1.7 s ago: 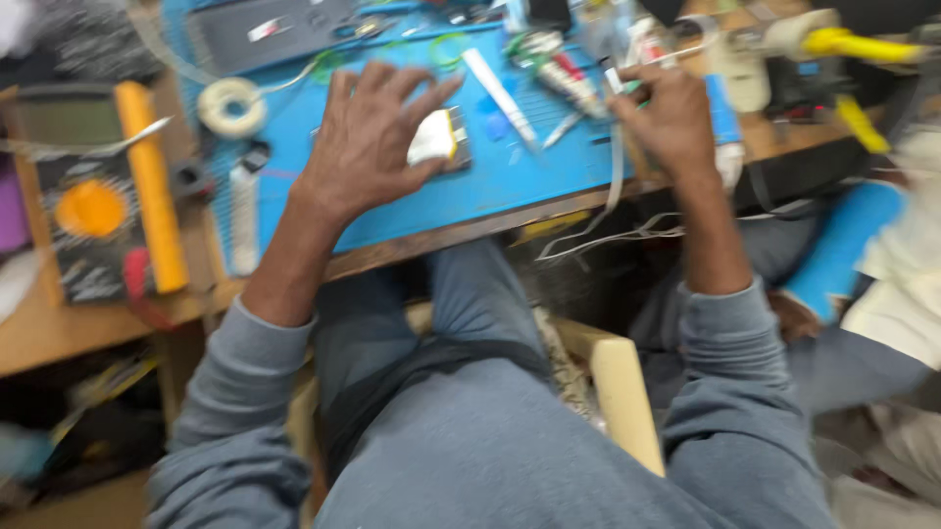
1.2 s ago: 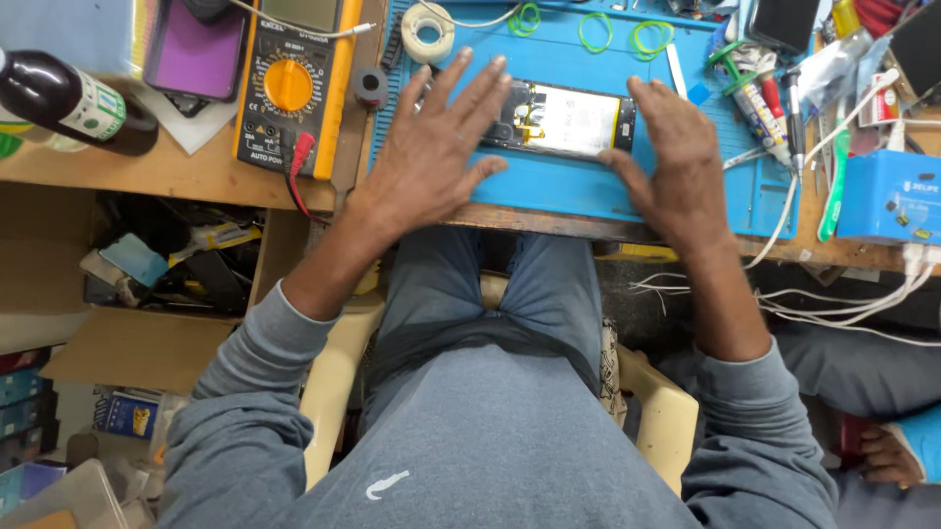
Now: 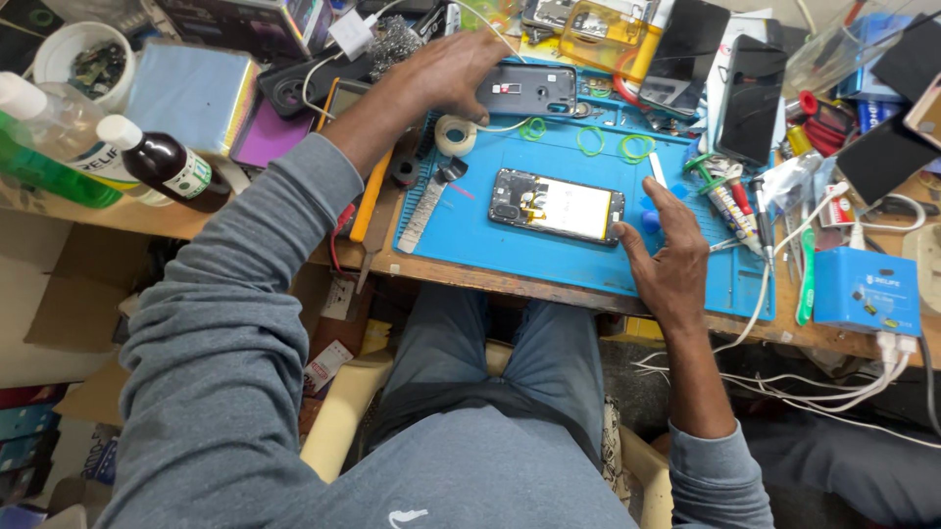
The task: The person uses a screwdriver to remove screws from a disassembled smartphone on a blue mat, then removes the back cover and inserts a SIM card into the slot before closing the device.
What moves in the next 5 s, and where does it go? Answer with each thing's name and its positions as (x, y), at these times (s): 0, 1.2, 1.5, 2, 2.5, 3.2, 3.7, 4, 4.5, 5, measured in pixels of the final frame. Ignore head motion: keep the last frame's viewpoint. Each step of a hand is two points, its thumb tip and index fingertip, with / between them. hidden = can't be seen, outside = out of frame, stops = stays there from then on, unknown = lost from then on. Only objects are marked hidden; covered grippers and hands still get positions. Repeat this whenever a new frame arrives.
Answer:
blue phone back cover: (522, 91) (556, 157) (556, 157) (555, 158) (557, 161) (556, 163) (552, 163) (557, 168) (559, 174) (558, 176)
SIM card tray: (509, 88) (571, 163) (570, 163) (563, 165) (559, 167) (561, 170) (556, 173) (563, 175) (567, 179) (569, 182)
small white SIM card: (497, 88) (561, 160) (560, 160) (559, 163) (559, 165) (557, 167) (556, 170) (555, 171) (559, 176) (560, 178)
left hand: (488, 123)/(515, 46) (537, 185)/(563, 101) (540, 183)/(560, 104) (542, 188)/(560, 108) (543, 191)/(558, 110) (540, 194)/(561, 110) (541, 199)/(558, 119) (538, 195)/(560, 113) (541, 201)/(560, 120) (539, 199)/(558, 124)
right hand: (615, 227)/(648, 183) (579, 171)/(590, 160) (579, 170)/(592, 163) (577, 176)/(565, 166) (557, 205)/(563, 170) (570, 194)/(570, 159) (561, 197)/(560, 174) (583, 179)/(577, 155) (578, 187)/(587, 176) (579, 180)/(588, 175)

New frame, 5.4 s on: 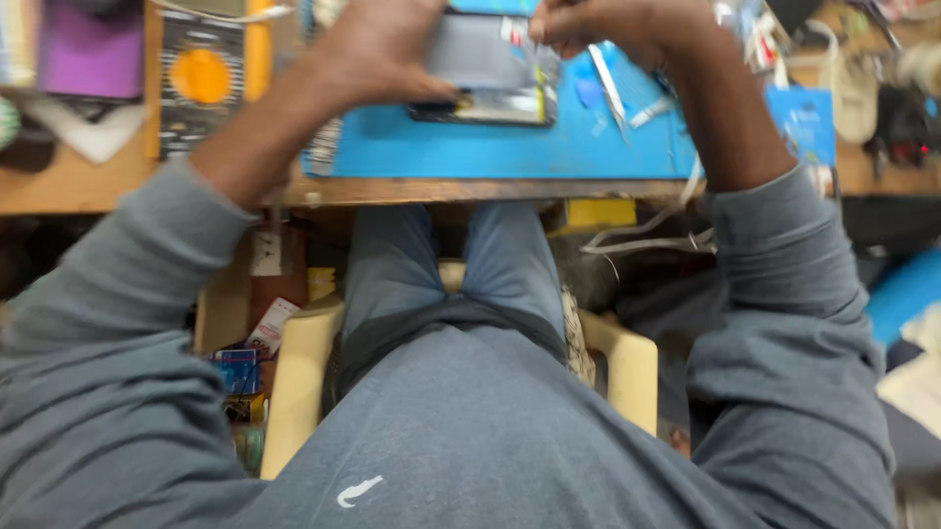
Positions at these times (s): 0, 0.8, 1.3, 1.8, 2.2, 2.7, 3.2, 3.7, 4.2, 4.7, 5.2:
black-screened smartphone: (485, 104) (485, 104) (485, 104) (485, 104) (485, 104) (485, 104) (485, 104) (479, 96) (451, 80) (486, 77) (487, 84)
blue phone back cover: (478, 53) (429, 74) (407, 71) (408, 80) (407, 88) (508, 126) (617, 169) (711, 127) (504, 56) (483, 70) (483, 79)
SIM card tray: (520, 31) (595, 159) (596, 157) (592, 158) (594, 158) (592, 156) stops
small white SIM card: (509, 28) (583, 158) (586, 158) (584, 159) (584, 158) stops
left hand: (453, 93)/(445, 4) (388, 135)/(371, 28) (367, 129)/(348, 23) (376, 149)/(347, 30) (375, 154)/(349, 36) (465, 192)/(443, 81) (465, 153)/(443, 51) (425, 130)/(419, 33) (411, 33)/outside (419, 53)/(415, 6) (418, 57)/(420, 22)
right hand: (538, 30)/(533, 29) (605, 155)/(611, 141) (584, 199)/(594, 160) (581, 202)/(596, 160) (586, 199)/(598, 156) (598, 183)/(599, 143) (652, 193)/(628, 162) (757, 163)/(695, 106) (513, 117)/(515, 36) (492, 133)/(482, 51) (502, 138)/(480, 61)

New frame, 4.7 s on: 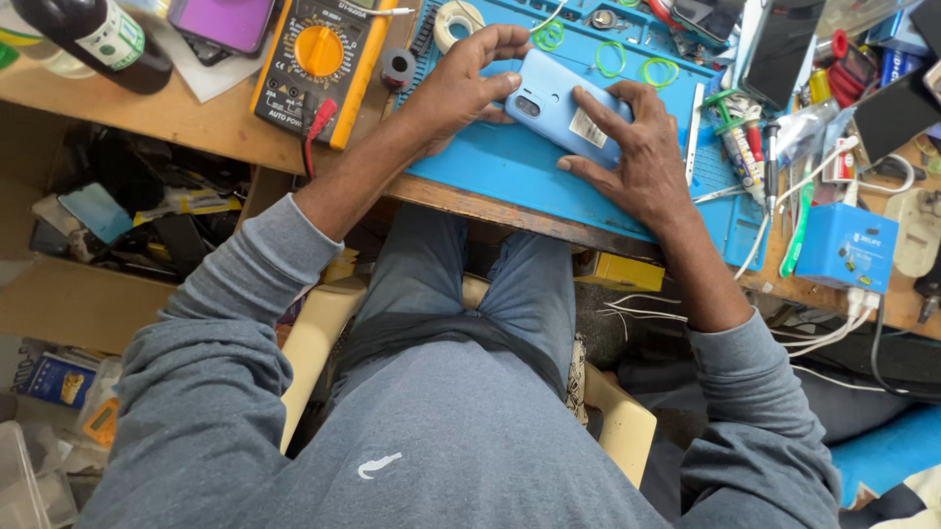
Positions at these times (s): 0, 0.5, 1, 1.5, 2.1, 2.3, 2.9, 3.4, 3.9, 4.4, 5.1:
black-screened smartphone: (569, 118) (569, 125) (561, 147) (551, 142) (531, 143) (541, 145) (556, 138) (559, 133) (555, 130) (614, 105) (585, 129)
blue phone back cover: (570, 112) (569, 121) (561, 142) (552, 137) (533, 138) (542, 140) (557, 135) (559, 131) (556, 128) (605, 114) (580, 133)
left hand: (516, 80)/(524, 36) (515, 84)/(525, 52) (518, 85)/(526, 96) (519, 89)/(528, 84) (514, 94)/(523, 91) (516, 99)/(523, 92) (519, 105)/(524, 91) (513, 116)/(518, 87) (497, 76)/(516, 82) (555, 105)/(569, 57) (576, 89)/(579, 72)
right hand: (561, 171)/(576, 95) (570, 179)/(573, 104) (618, 135)/(627, 106) (573, 161)/(582, 124) (508, 186)/(526, 130) (561, 159)/(570, 108) (626, 142)/(621, 132) (622, 141)/(628, 113) (619, 147)/(624, 122) (636, 119)/(661, 80) (611, 121)/(634, 103)

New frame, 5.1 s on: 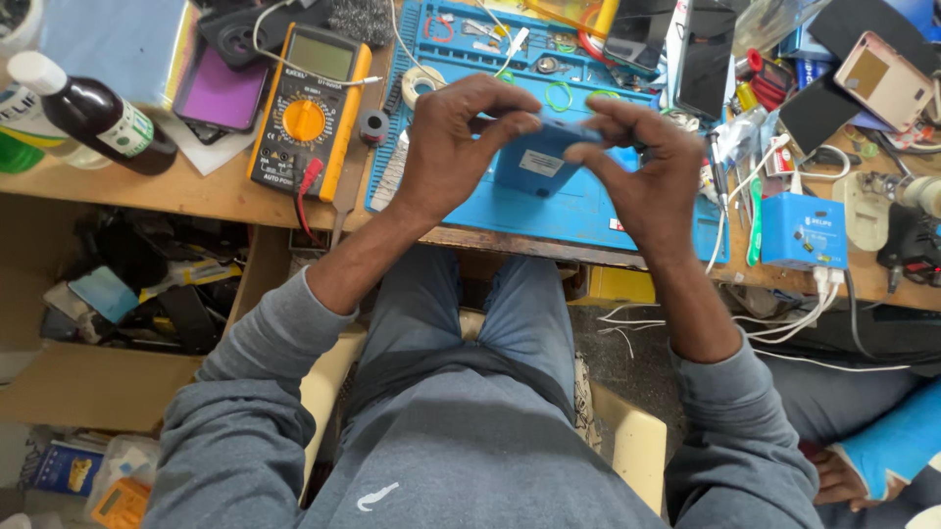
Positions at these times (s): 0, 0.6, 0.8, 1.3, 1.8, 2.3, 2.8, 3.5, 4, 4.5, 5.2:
black-screened smartphone: (541, 154) (507, 143) (511, 145) (518, 149) (554, 155) (554, 157) (567, 161) (541, 143) (544, 151) (514, 161) (526, 169)
blue phone back cover: (540, 159) (507, 146) (511, 149) (519, 151) (555, 157) (551, 161) (566, 165) (539, 149) (541, 155) (514, 165) (526, 172)
left hand: (529, 123)/(529, 109) (498, 132)/(495, 125) (498, 129)/(496, 123) (495, 130)/(495, 122) (482, 174)/(474, 165) (517, 146)/(521, 131) (541, 152)/(537, 145) (518, 107)/(531, 96) (524, 104)/(523, 112) (498, 160)/(498, 142) (490, 162)/(495, 151)
right hand: (564, 145)/(581, 129) (527, 152)/(530, 137) (525, 141)/(529, 131) (535, 137)/(542, 130) (373, 325)/(339, 294) (598, 170)/(610, 135) (588, 166)/(593, 149) (589, 133)/(596, 113) (567, 137)/(580, 116) (531, 169)/(532, 152) (557, 176)/(562, 164)

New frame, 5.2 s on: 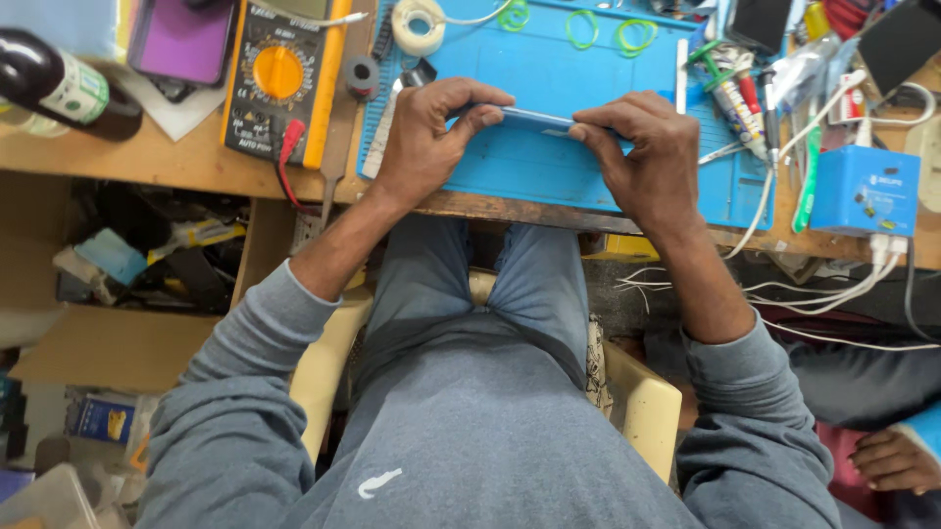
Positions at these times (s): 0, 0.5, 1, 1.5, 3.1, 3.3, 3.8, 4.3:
black-screened smartphone: (541, 122) (559, 130) (517, 100) (542, 101) (510, 129) (520, 139) (516, 119) (525, 76)
blue phone back cover: (541, 126) (559, 133) (548, 122) (535, 108) hidden hidden hidden hidden
left hand: (498, 115)/(505, 102) (497, 115)/(503, 98) (501, 93)/(508, 64) (515, 78)/(521, 45) (530, 120)/(537, 93) (537, 127)/(545, 103) (484, 106)/(489, 55) (546, 33)/outside
right hand: (578, 129)/(583, 115) (603, 154)/(612, 121) (553, 172)/(594, 100) (568, 138)/(588, 82) (650, 201)/(660, 186) (653, 200)/(664, 188) (653, 196)/(665, 190) (663, 195)/(665, 189)

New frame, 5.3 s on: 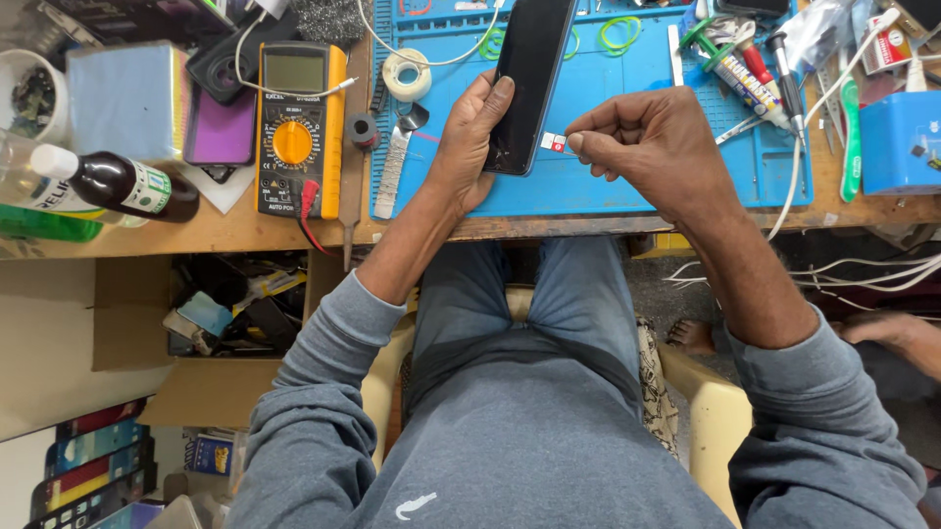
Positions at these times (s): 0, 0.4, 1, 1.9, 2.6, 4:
black-screened smartphone: (529, 76) (535, 85) (540, 97) (517, 89) (507, 97) (503, 80)
SIM card tray: (559, 143) (566, 150) (572, 153) (567, 138) (566, 125) (590, 107)
small white SIM card: (547, 141) (555, 149) (564, 177) (564, 177) hidden hidden
left hand: (507, 81)/(529, 71) (516, 84)/(532, 70) (529, 96)/(527, 70) (527, 106)/(498, 61) (511, 101)/(482, 59) (532, 112)/(488, 54)
right hand: (573, 140)/(569, 136) (581, 144)/(577, 138) (576, 154)/(575, 150) (571, 137)/(563, 121) (573, 178)/(573, 164) (580, 116)/(609, 72)

